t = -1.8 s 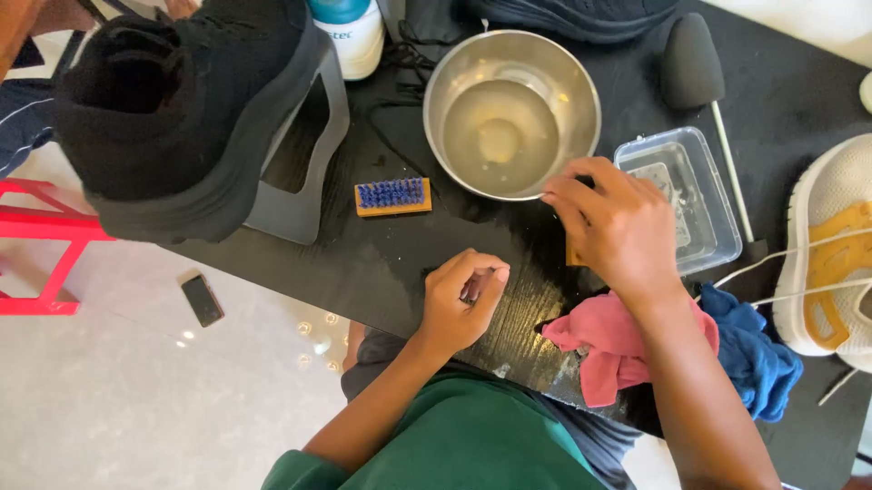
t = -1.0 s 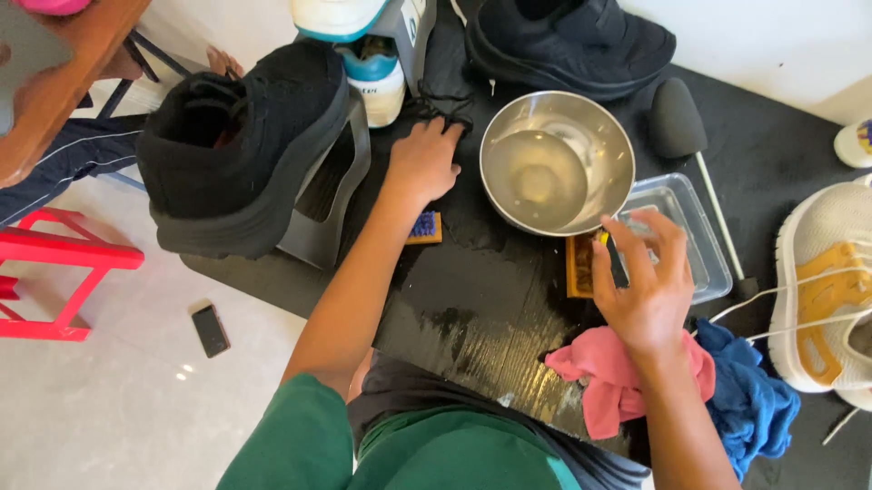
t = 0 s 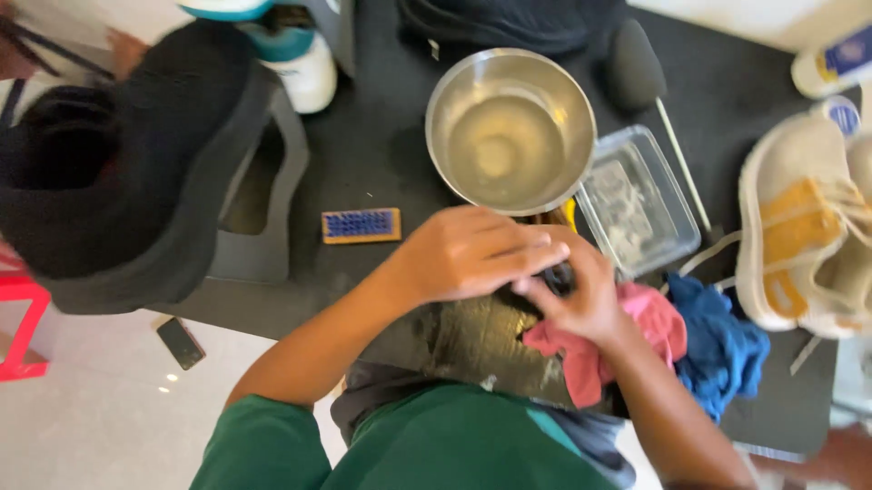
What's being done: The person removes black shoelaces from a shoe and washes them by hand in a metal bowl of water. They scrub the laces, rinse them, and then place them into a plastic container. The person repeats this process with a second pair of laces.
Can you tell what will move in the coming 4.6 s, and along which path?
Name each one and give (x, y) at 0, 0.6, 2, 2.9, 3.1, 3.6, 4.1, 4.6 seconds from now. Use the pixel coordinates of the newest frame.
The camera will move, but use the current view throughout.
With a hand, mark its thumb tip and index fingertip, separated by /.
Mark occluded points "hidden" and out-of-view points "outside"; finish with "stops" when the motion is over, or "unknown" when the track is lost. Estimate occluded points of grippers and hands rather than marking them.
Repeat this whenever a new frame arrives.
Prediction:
black shoelace: (552, 279) (577, 199) (469, 227) (557, 324) (557, 324) (523, 298) (509, 286) (514, 273)
left hand: (542, 276)/(559, 254) (465, 193)/(480, 183) (467, 219)/(476, 220) (415, 370)/(436, 317) (399, 333)/(404, 308) (453, 249)/(434, 229) (455, 256)/(460, 254) (508, 279)/(519, 273)
right hand: (512, 276)/(534, 243) (686, 205)/(671, 230) (706, 296)/(728, 281) (501, 385)/(488, 371) (476, 338)/(467, 316) (459, 319)/(456, 321) (511, 267)/(506, 255) (529, 271)/(524, 273)

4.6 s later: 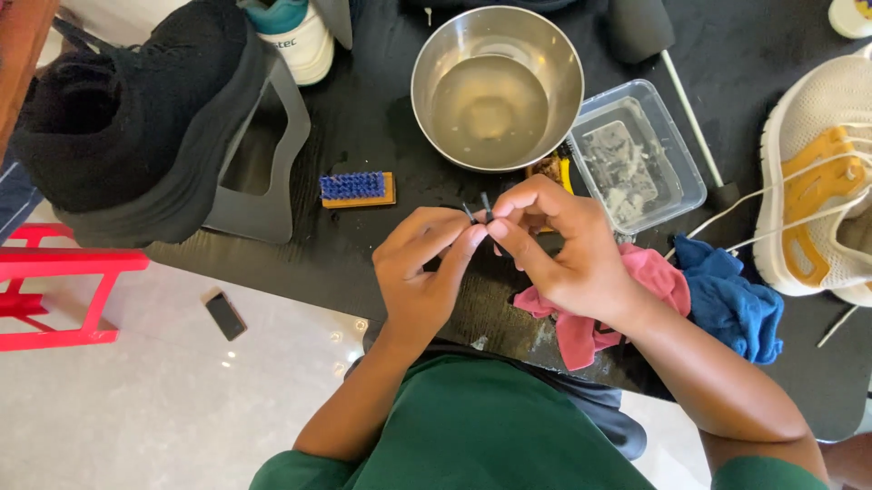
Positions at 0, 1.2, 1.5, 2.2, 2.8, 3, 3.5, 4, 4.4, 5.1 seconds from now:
black shoelace: (486, 225) (383, 274) (419, 297) (429, 249) (473, 250) (549, 264) (560, 268) (535, 309) (537, 325) (525, 303)
left hand: (474, 226)/(483, 220) (268, 235)/(280, 230) (215, 286)/(238, 268) (6, 319)/(13, 290) (299, 254)/(318, 246) (493, 248)/(493, 273) (532, 260)/(521, 288) (507, 290)/(524, 327) (500, 326)/(533, 343) (470, 344)/(490, 316)
right hand: (499, 220)/(492, 222) (451, 285)/(435, 206) (447, 334)/(447, 340) (692, 181)/(727, 218) (648, 240)/(640, 238) (586, 275)/(536, 248) (544, 296)/(563, 252) (532, 359)/(550, 222) (527, 351)/(483, 199) (528, 310)/(454, 261)

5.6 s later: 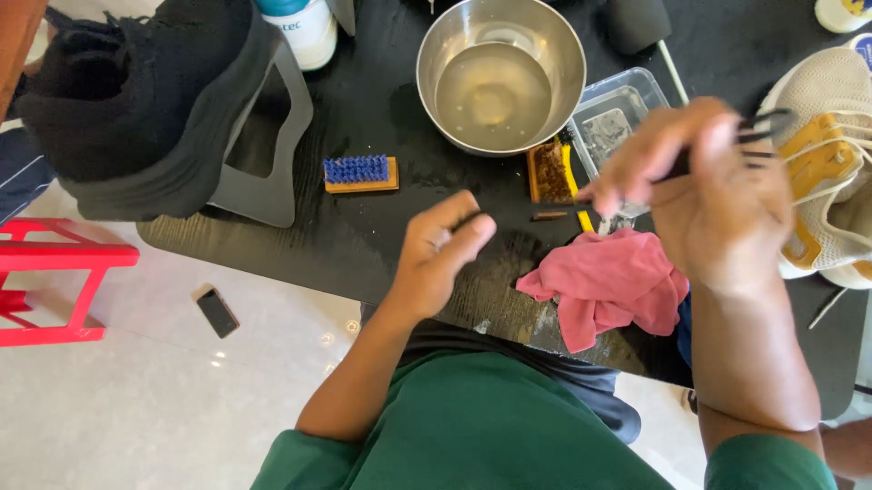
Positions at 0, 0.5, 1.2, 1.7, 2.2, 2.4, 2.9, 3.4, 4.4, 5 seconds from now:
black shoelace: (640, 170) (462, 208) (556, 219) (617, 192) (670, 88) (549, 32) (472, 116) (491, 122) (498, 86) (471, 128)
metal bowl: (500, 75) (500, 75) (500, 75) (500, 75) (494, 80) (486, 94) (490, 101) stops
left hand: (487, 221)/(470, 247) (509, 238)/(518, 270) (519, 241)/(522, 257) (546, 213)/(508, 189) (447, 158)/(484, 153) (443, 175)/(483, 168) (430, 88)/(456, 86) (460, 139)/(458, 136) (469, 105)/(464, 91) (451, 143)/(448, 132)
right hand: (722, 124)/(647, 173) (524, 269)/(519, 120) (549, 216)/(559, 241) (619, 163)/(627, 184) (694, 24)/(705, 18) (567, 39)/(554, 2) (484, 115)/(456, 78) (502, 119)/(492, 81) (512, 84)/(501, 80) (489, 136)/(490, 125)

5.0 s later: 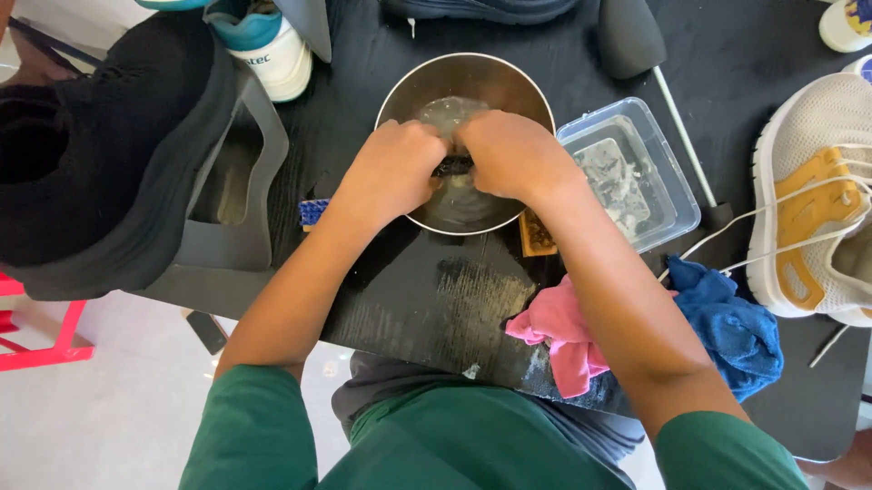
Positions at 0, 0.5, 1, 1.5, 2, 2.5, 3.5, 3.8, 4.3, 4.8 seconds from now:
black shoelace: (454, 163) (479, 108) (469, 114) (480, 74) (485, 77) (471, 82) (459, 136) (463, 152) (462, 144) (456, 83)
left hand: (433, 178)/(429, 166) (453, 123)/(444, 109) (424, 115)/(431, 113) (438, 92)/(428, 98) (476, 169)/(416, 149) (447, 125)/(415, 115) (443, 107)/(408, 108) (469, 116)/(415, 112) (454, 86)/(429, 112) (434, 69)/(419, 109)
right hand: (472, 174)/(473, 161) (495, 107)/(482, 115) (449, 142)/(504, 133) (472, 91)/(523, 95) (479, 92)/(446, 97) (445, 72)/(478, 101) (455, 157)/(460, 137) (476, 163)/(479, 144) (458, 119)/(448, 178) (457, 73)/(490, 104)

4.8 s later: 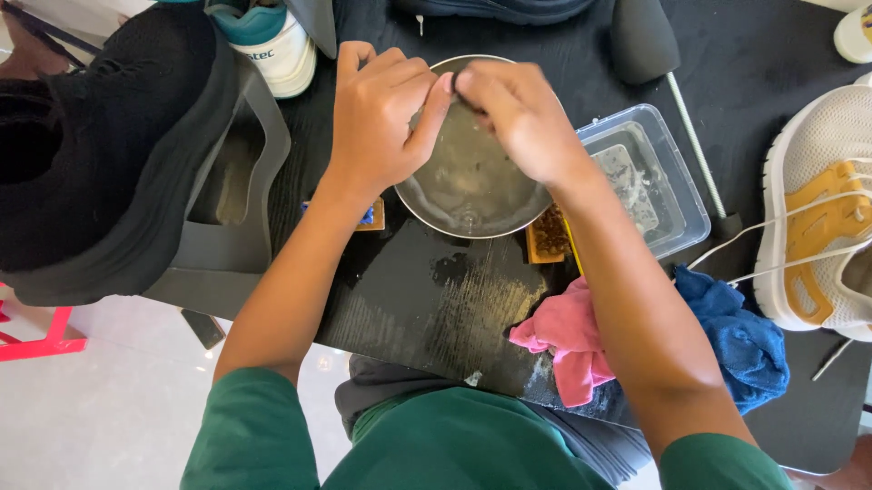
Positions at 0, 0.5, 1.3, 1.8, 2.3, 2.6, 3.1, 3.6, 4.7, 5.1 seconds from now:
black shoelace: (466, 90) (504, 96) (478, 113) (491, 108) (480, 111) (474, 104) (470, 84) (409, 59) (423, 144) (426, 155)
left hand: (443, 75)/(426, 115) (491, 165)/(483, 146) (467, 89)/(446, 107) (434, 99)/(423, 115) (431, 132)/(424, 130) (490, 139)/(442, 84) (421, 82)/(422, 94) (368, 49)/(376, 30) (377, 98)/(396, 135) (351, 144)/(340, 161)
right hand: (467, 79)/(500, 113) (508, 71)/(545, 107) (454, 74)/(460, 95) (484, 58)/(528, 118) (473, 62)/(518, 119) (477, 95)/(498, 117) (507, 82)/(504, 74) outside (613, 48)/(603, 67) outside

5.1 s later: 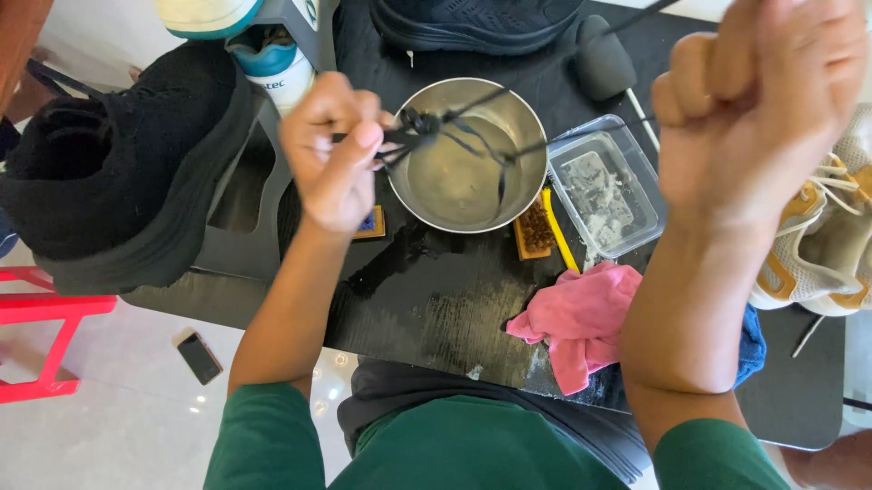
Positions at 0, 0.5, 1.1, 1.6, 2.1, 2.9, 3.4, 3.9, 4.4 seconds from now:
black shoelace: (429, 129) (419, 284) (405, 273) (465, 244) (407, 283) (436, 263) (563, 222) (553, 280) (633, 221)
left hand: (368, 128)/(356, 148) (392, 325)/(348, 334) (360, 286)/(344, 297) (419, 278)/(414, 270) (389, 268)/(401, 267) (348, 274)/(359, 299) (449, 323)/(436, 274) (529, 257)/(538, 260) (651, 226)/(693, 212)
right hand: outside/(780, 59) (749, 5)/(795, 74) (641, 78)/(697, 117) (763, 110)/(778, 159) unknown

